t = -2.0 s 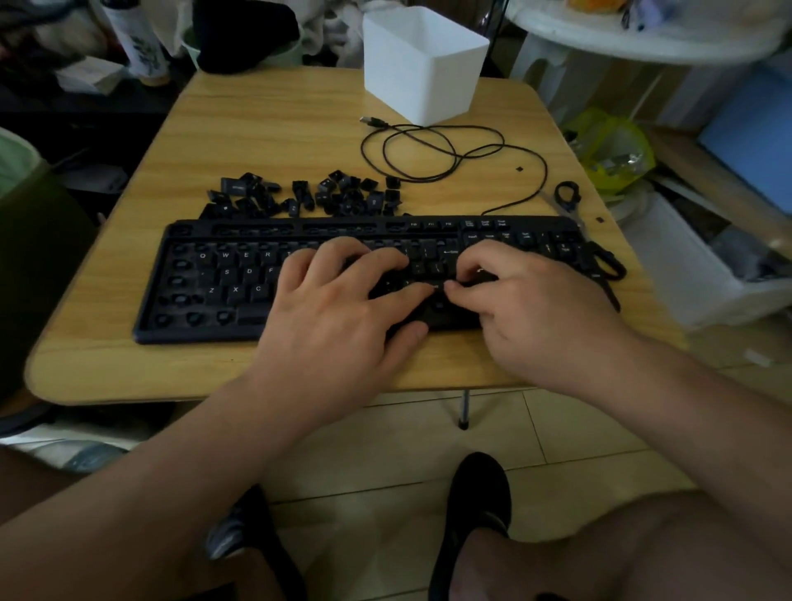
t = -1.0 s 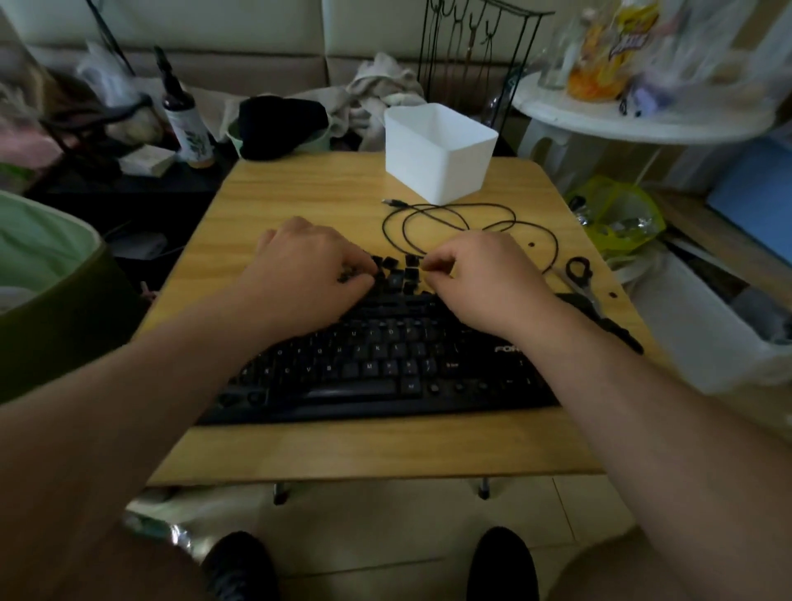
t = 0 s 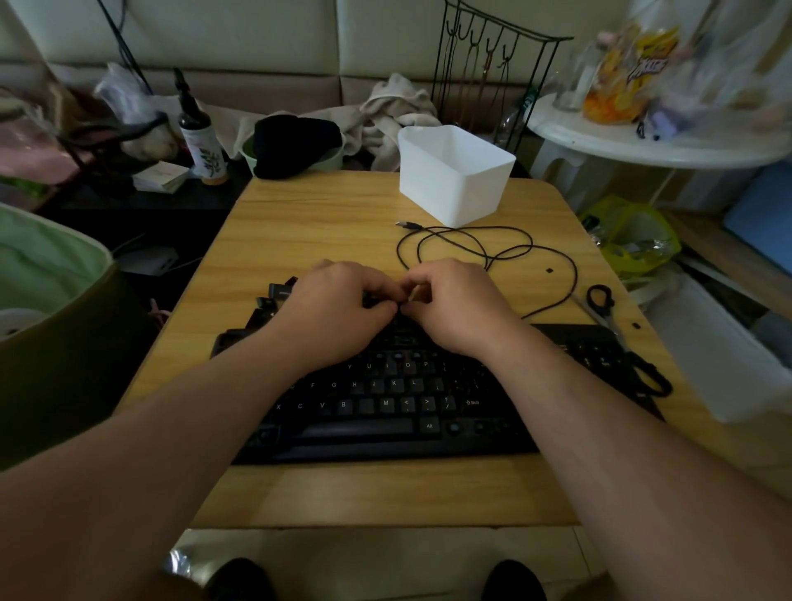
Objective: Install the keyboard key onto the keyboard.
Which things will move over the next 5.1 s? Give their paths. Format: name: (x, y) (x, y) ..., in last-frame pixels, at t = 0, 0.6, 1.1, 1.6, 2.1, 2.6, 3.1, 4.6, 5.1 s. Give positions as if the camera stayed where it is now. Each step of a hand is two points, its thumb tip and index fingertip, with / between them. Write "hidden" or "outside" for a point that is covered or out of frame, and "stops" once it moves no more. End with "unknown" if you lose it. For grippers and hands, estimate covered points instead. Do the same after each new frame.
small black square keycap: (403, 305) (419, 281) (437, 280) (434, 305) (487, 371) (517, 420) (519, 420) (519, 449) (519, 449)
small black square keycap: hidden hidden hidden hidden hidden hidden hidden (435, 323) (445, 295)
left hand: (393, 299)/(409, 292) (412, 288)/(414, 269) (417, 281)/(432, 270) (430, 310)/(435, 278) (472, 369)/(477, 298) (486, 410)/(504, 406) (492, 420)/(510, 409) (410, 331)/(431, 316) (428, 311)/(434, 294)
right hand: (402, 305)/(391, 293) (423, 294)/(415, 269) (439, 302)/(439, 271) (441, 322)/(429, 287) (484, 385)/(485, 371) (508, 435)/(501, 413) (505, 429)/(507, 417) (424, 328)/(446, 327) (445, 293)/(451, 303)

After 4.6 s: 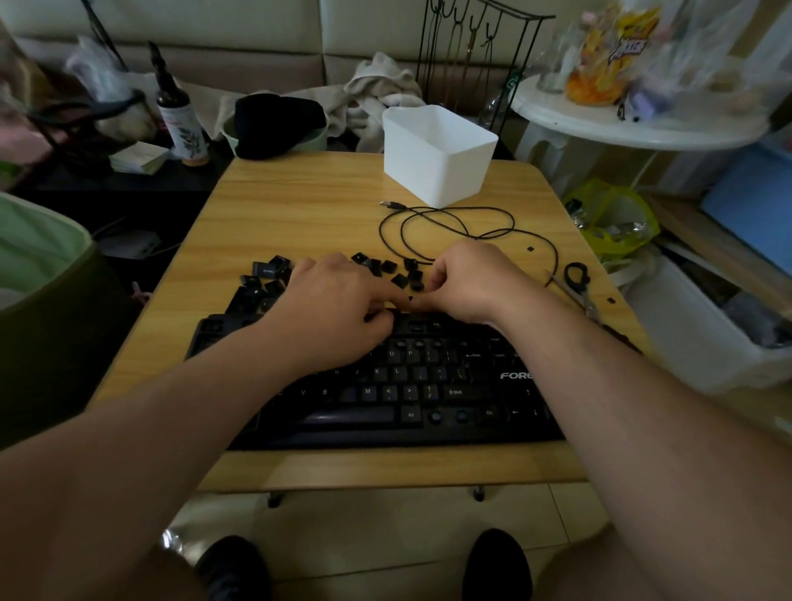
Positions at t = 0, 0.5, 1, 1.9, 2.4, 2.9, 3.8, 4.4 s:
small black square keycap: (417, 299) (427, 270) (439, 279) (524, 273) (584, 366) stops
left hand: (392, 305)/(413, 292) (409, 285)/(415, 269) (440, 301)/(425, 277) (493, 328)/(519, 265) (551, 421)/(557, 390) (574, 434)/(560, 394) (503, 336)/(506, 334) (397, 300)/(407, 285)
right hand: (407, 304)/(428, 303) (427, 269)/(432, 278) (449, 278)/(436, 267) (525, 280)/(520, 270) (583, 377)/(575, 366) (578, 377)/(575, 373) (585, 350)/(624, 358) (556, 327)/(590, 343)

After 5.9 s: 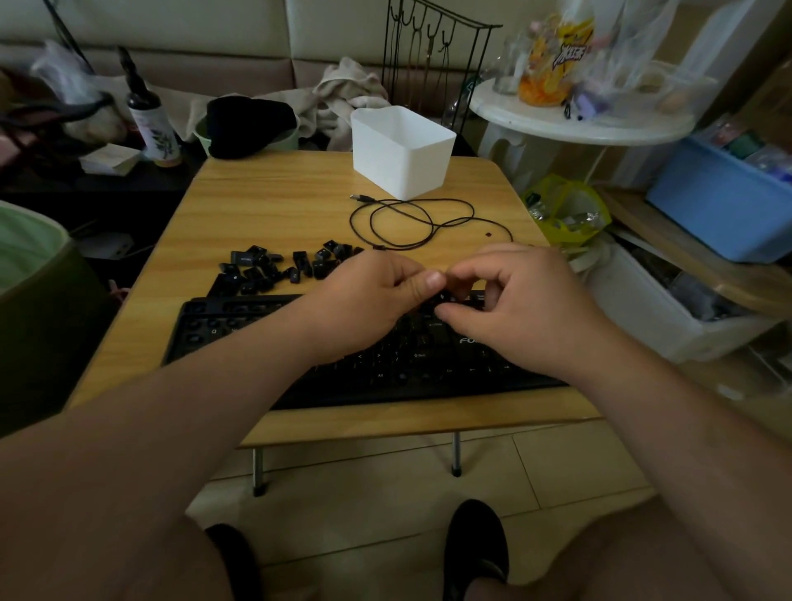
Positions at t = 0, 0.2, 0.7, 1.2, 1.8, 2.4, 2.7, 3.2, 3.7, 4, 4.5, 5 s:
black keycap with white label: (443, 294) (433, 306) (436, 310) (429, 297) (423, 311) (443, 347) (442, 345) (422, 366) (423, 366) (422, 364) (420, 362) (422, 357)
left hand: (440, 273)/(434, 312) (435, 271)/(425, 315) (427, 313)/(436, 319) (414, 298)/(429, 301) (412, 310)/(425, 314) (398, 330)/(409, 325) (401, 332)/(413, 329) (417, 357)/(414, 349) (426, 364)/(416, 352) (424, 364)/(411, 353) (409, 347)/(409, 338) (412, 354)/(413, 343)
right hand: (437, 309)/(439, 289) (432, 317)/(437, 299) (430, 326)/(436, 304) (423, 312)/(419, 284) (425, 320)/(420, 309) (432, 356)/(426, 337) (428, 350)/(427, 339) (419, 372)/(417, 364) (421, 368)/(424, 374) (419, 366)/(420, 371) (418, 384)/(408, 356) (427, 357)/(416, 350)

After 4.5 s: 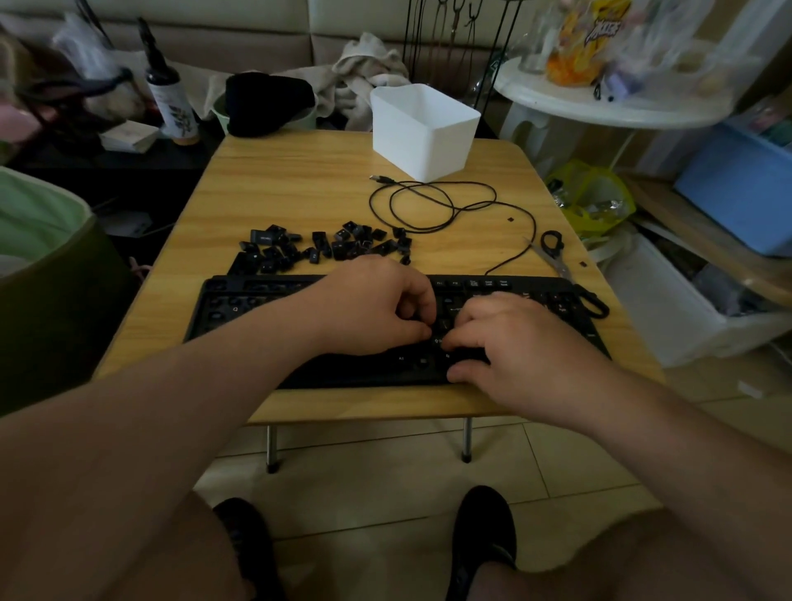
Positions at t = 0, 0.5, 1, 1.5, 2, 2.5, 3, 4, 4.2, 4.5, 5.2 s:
black keycap with white label: (441, 346) (443, 341) (441, 344) (440, 350) (443, 350) (441, 348) (440, 352) (457, 317) (458, 347) (450, 353) (448, 360)
left hand: (430, 330)/(430, 321) (433, 337)/(434, 327) (434, 336)/(436, 328) (441, 343)/(436, 333) (439, 339)/(437, 328) (434, 344)/(437, 332) (434, 348)/(441, 323) (445, 321)/(449, 311) (403, 277)/(411, 264) (408, 284)/(413, 274) (422, 309)/(428, 296)
right hand: (439, 368)/(429, 339) (448, 341)/(437, 333) (440, 351)/(432, 345) (435, 352)/(436, 355) (443, 363)/(431, 344) (439, 352)/(441, 337) (441, 358)/(427, 342) (462, 326)/(456, 308) (454, 351)/(441, 333) (441, 356)/(430, 342) (444, 351)/(427, 352)

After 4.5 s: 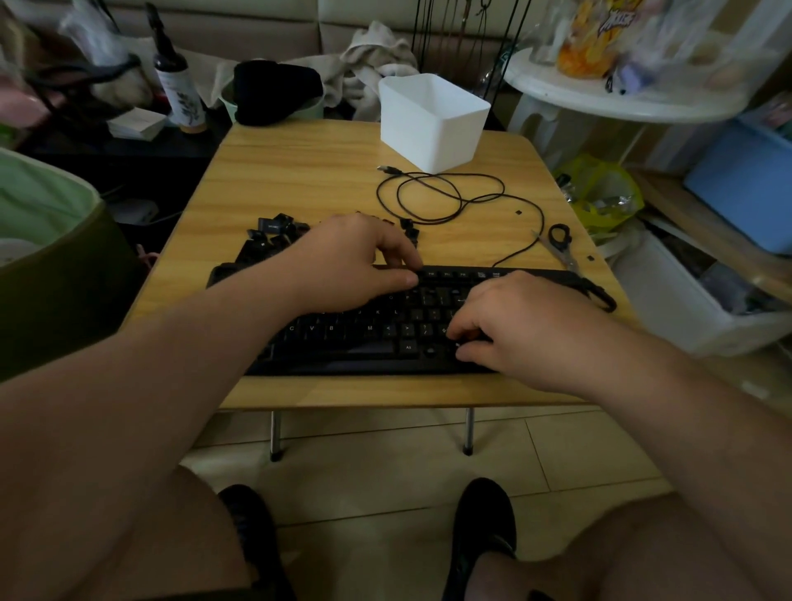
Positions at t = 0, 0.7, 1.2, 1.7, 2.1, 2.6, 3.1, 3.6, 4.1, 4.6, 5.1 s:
tiny black keycap: hidden hidden hidden (411, 249) (464, 253) (466, 261) (463, 226) (446, 199) (422, 265) (410, 272) (410, 277)
left hand: (416, 274)/(421, 264) (429, 300)/(436, 286) (394, 241)/(403, 239) (419, 242)/(406, 244) (452, 254)/(469, 247) (449, 276)/(467, 234) (465, 247)/(467, 203) (440, 204)/(453, 180) (386, 252)/(395, 245) (404, 256)/(405, 258) (405, 264)/(408, 262)
right hand: (448, 345)/(436, 332) (451, 341)/(434, 343) (450, 344)/(443, 350) (455, 273)/(446, 277) (472, 251)/(462, 218) (475, 260)/(469, 228) (465, 235)/(467, 220) (456, 206)/(453, 200) (420, 265)/(419, 264) (415, 270)/(415, 274) (414, 273)/(423, 277)

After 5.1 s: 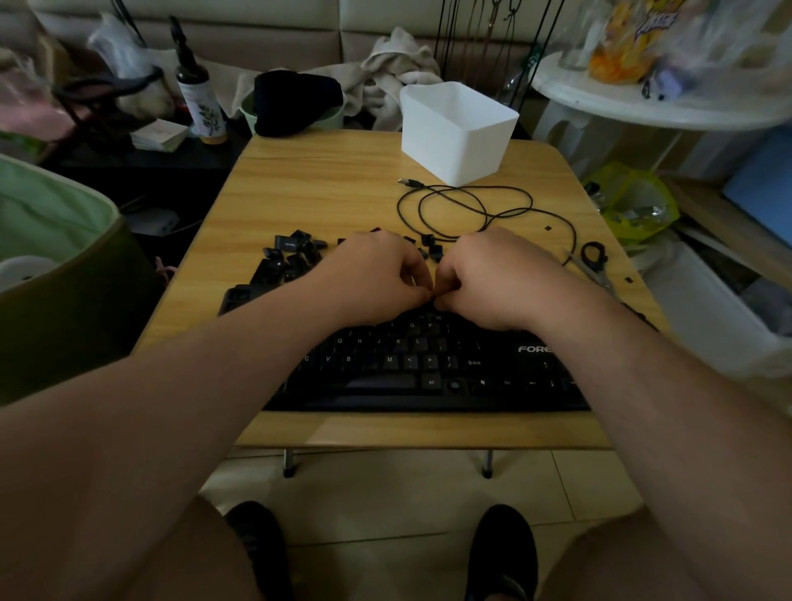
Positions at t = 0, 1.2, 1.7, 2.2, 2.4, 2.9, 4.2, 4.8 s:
wide black keycap: hidden (436, 277) (454, 298) (485, 272) (516, 286) (487, 278) (483, 306) (480, 311)
left hand: (428, 287)/(431, 286) (430, 292)/(447, 279) (436, 317)/(457, 297) (469, 289)/(479, 266) (446, 274)/(462, 254) (487, 273)/(485, 278) (484, 304)/(475, 305) (482, 300)/(468, 302)
right hand: (438, 298)/(447, 302) (444, 292)/(443, 267) (459, 324)/(467, 301) (490, 280)/(484, 260) (524, 277)/(519, 276) (485, 281)/(486, 278) (483, 309)/(480, 309) (491, 309)/(489, 315)

